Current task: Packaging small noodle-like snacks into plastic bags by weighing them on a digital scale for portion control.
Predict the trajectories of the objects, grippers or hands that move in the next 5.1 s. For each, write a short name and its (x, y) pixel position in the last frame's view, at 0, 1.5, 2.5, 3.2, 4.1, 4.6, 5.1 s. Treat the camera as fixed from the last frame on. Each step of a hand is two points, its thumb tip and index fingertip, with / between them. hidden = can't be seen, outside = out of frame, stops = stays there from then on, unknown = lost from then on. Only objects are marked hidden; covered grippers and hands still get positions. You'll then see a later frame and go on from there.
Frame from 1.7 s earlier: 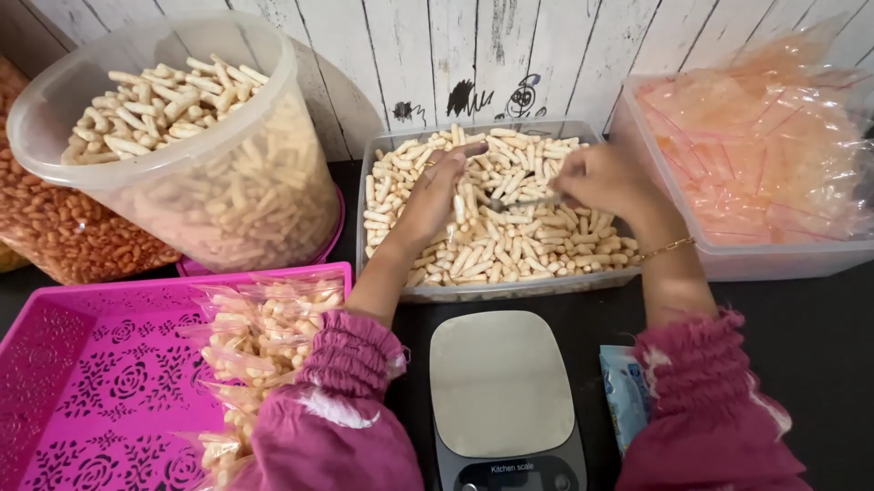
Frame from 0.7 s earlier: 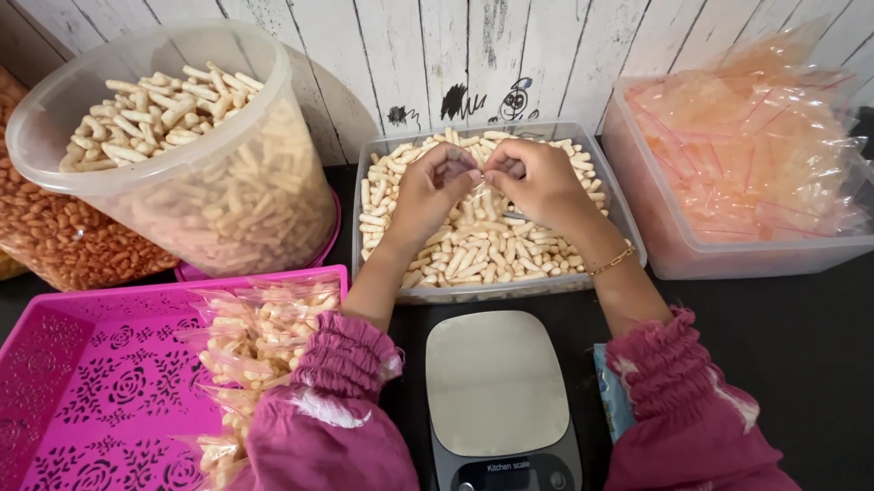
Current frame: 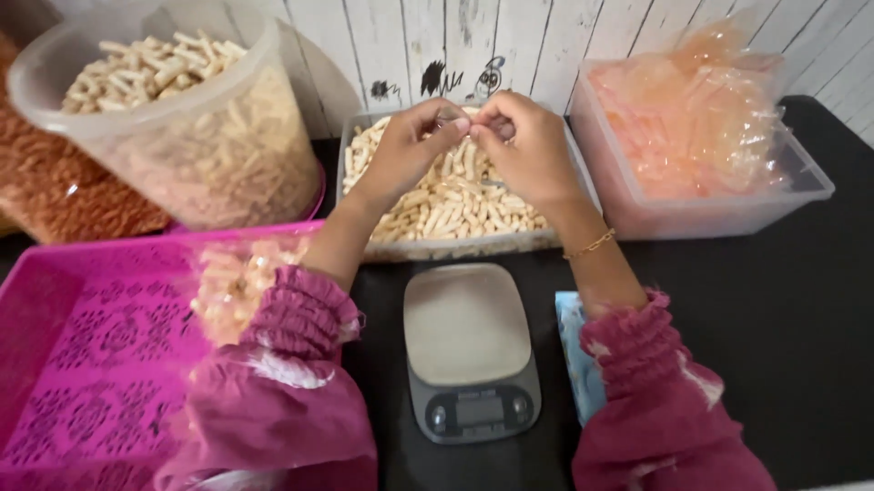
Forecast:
small clear zip bag: (466, 155) (461, 337) (413, 319) (411, 320) (142, 474) (74, 453) (176, 333)
left hand: (470, 125)/(471, 120) (384, 280)/(378, 271) (406, 298)/(406, 287) (407, 304)/(409, 294) outside/(115, 442) outside/(15, 420) (162, 330)/(169, 323)
right hand: (468, 131)/(472, 125) (483, 285)/(482, 269) (430, 298)/(430, 287) (426, 301)/(426, 292) (176, 437)/(162, 426) (104, 443)/(107, 426) (182, 313)/(184, 310)

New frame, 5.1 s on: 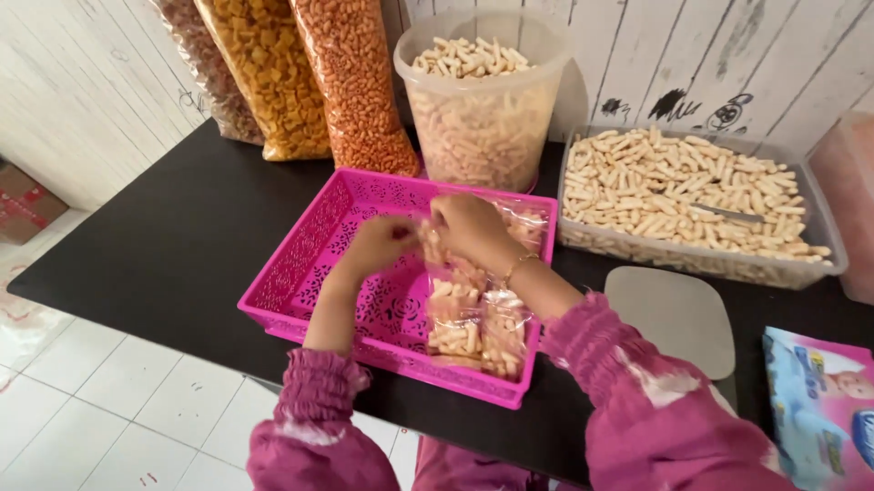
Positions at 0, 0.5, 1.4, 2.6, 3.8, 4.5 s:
small clear zip bag: (432, 243) (452, 253) hidden hidden hidden hidden
small clear zip bag: hidden hidden hidden outside (753, 134) (713, 147)
left hand: (421, 239)/(423, 236) (425, 249)/(411, 220) outside outside (752, 133)/(743, 108) (718, 137)/(719, 122)
right hand: (439, 230)/(438, 229) (465, 209)/(458, 187) outside outside (784, 136)/(795, 125) (714, 152)/(719, 139)

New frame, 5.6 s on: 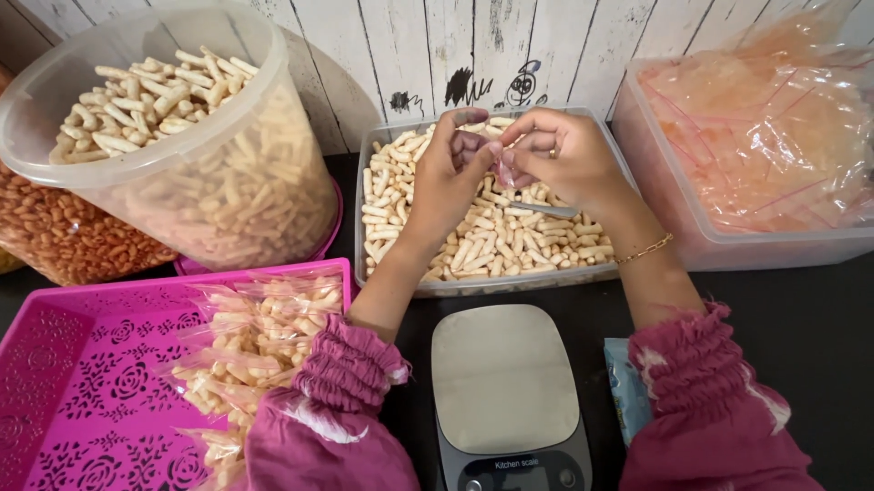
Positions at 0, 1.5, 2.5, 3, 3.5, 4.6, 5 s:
metal spoon: (533, 207) (533, 207) (570, 155) (542, 165) (531, 137) (572, 113) (537, 167)
small clear zip bag: (501, 166) (472, 164) (459, 166) (446, 166) (469, 184) (455, 163) (453, 164)
left hand: (496, 146)/(485, 116) (493, 169)/(469, 153) (475, 175)/(458, 162) (453, 177)/(444, 170) (467, 196)/(459, 175) (481, 165)/(462, 162) (476, 173)/(459, 161)
right hand: (508, 155)/(502, 138) (524, 155)/(524, 152) (578, 132)/(570, 145) (577, 129)/(564, 144) (570, 96)/(557, 116) (617, 76)/(601, 87) (547, 146)/(539, 154)

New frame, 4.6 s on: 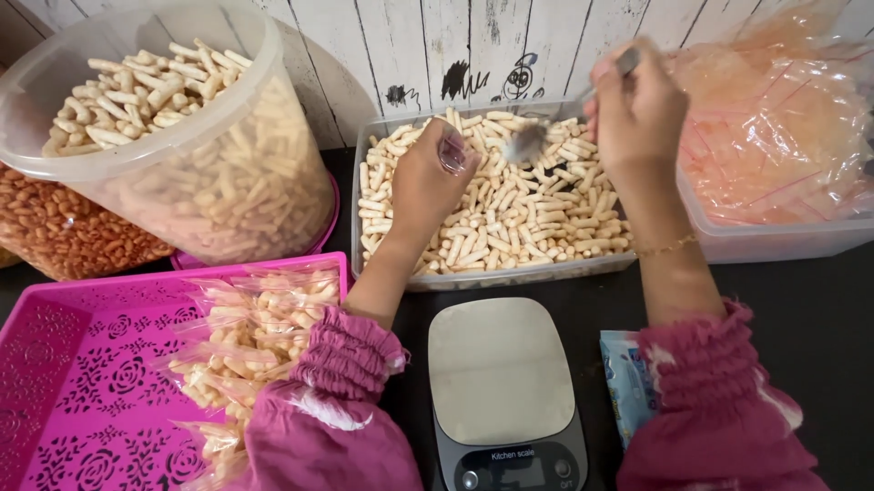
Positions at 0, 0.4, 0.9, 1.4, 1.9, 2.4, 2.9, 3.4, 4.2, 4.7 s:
metal spoon: (571, 105) (536, 161) (548, 143) (514, 120) (515, 115) (564, 89) (531, 159) (560, 133) (534, 106) (522, 118)
small clear zip bag: (453, 155) (451, 157) (436, 151) (461, 164) (461, 163) (450, 154) (453, 159) (440, 153) (459, 164) (463, 170)
left hand: (479, 158)/(460, 155) (474, 166)/(457, 154) (455, 161)/(441, 150) (486, 167)/(459, 149) (500, 163)/(480, 142) (480, 149)/(461, 152) (481, 160)/(458, 157) (463, 158)/(446, 146) (506, 164)/(488, 136) (508, 170)/(491, 156)
right hand: (616, 68)/(600, 78) (546, 139)/(538, 147) (594, 113)/(581, 125) (547, 86)/(531, 106) (562, 80)/(545, 90) (622, 51)/(605, 63) (548, 134)/(544, 142) (608, 104)/(600, 115) (583, 70)/(565, 90) (558, 84)/(543, 101)

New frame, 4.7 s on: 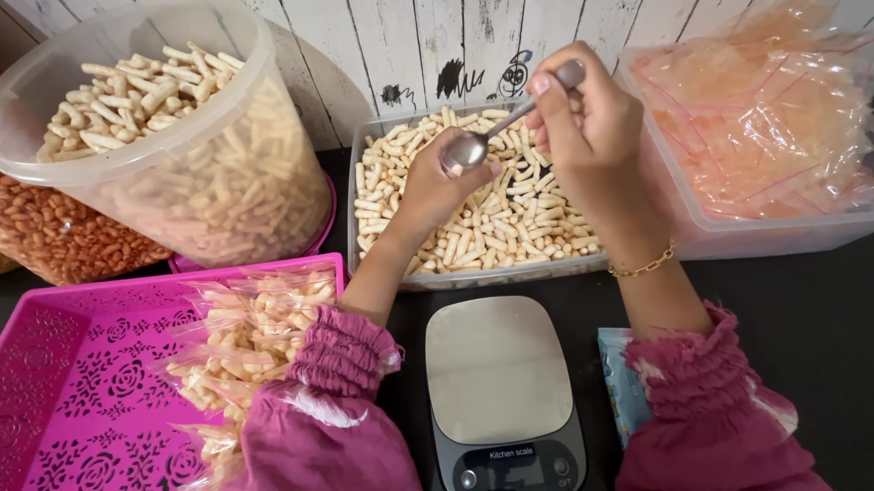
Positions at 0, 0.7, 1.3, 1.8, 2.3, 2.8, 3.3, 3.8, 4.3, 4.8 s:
metal spoon: (513, 116) (544, 135) (528, 150) (549, 132) (542, 109) (518, 104) (546, 91) (527, 205) stops
small clear zip bag: (457, 169) (431, 147) (433, 154) (434, 158) (448, 164) (442, 156) (444, 148) (467, 179) (490, 180) (508, 352)
left hand: (503, 169)/(485, 154) (463, 130)/(449, 133) (459, 154)/(445, 138) (455, 163)/(436, 139) (466, 169)/(446, 150) (477, 153)/(447, 143) (462, 143)/(462, 138) (463, 142)/(458, 109) (441, 118)/(476, 132) (438, 155)/(452, 184)
right hand: (549, 81)/(534, 99) (566, 120)/(556, 123) (546, 136)/(533, 139) (589, 117)/(577, 120) (583, 87)/(571, 90) (555, 81)/(536, 100) (590, 63)/(571, 78) (542, 162)/(543, 163) (501, 154)/(500, 149) (519, 308)/(521, 307)

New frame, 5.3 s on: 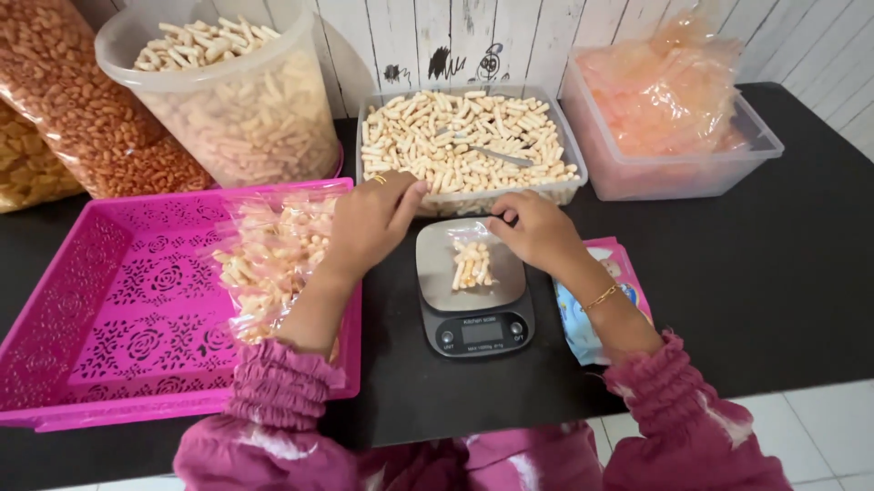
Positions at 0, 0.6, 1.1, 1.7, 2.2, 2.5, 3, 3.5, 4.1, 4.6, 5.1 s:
small clear zip bag: (470, 261) (470, 261) (464, 257) (451, 234) (414, 204) (282, 235) (210, 291) (239, 268) hidden hidden hidden
small clear zip bag: hidden hidden hidden hidden hidden hidden hidden hidden hidden (694, 93) (529, 56)
left hand: (425, 188)/(419, 188) (420, 193)/(415, 197) (447, 223)/(443, 205) (441, 219)/(441, 207) (376, 154)/(378, 135) (89, 203)/(153, 202) (175, 276)/(192, 269) (201, 292)/(165, 235) (505, 133)/(492, 111) (622, 169)/(623, 132) (507, 52)/(513, 57)
right hand: (488, 224)/(494, 214) (491, 208)/(490, 206) (462, 221)/(459, 218) (456, 217)/(456, 206) (431, 192)/(433, 188) (300, 237)/(306, 215) (215, 277)/(214, 277) (262, 241)/(248, 215) (668, 106)/(684, 88) (669, 112)/(703, 88) (539, 44)/(560, 46)

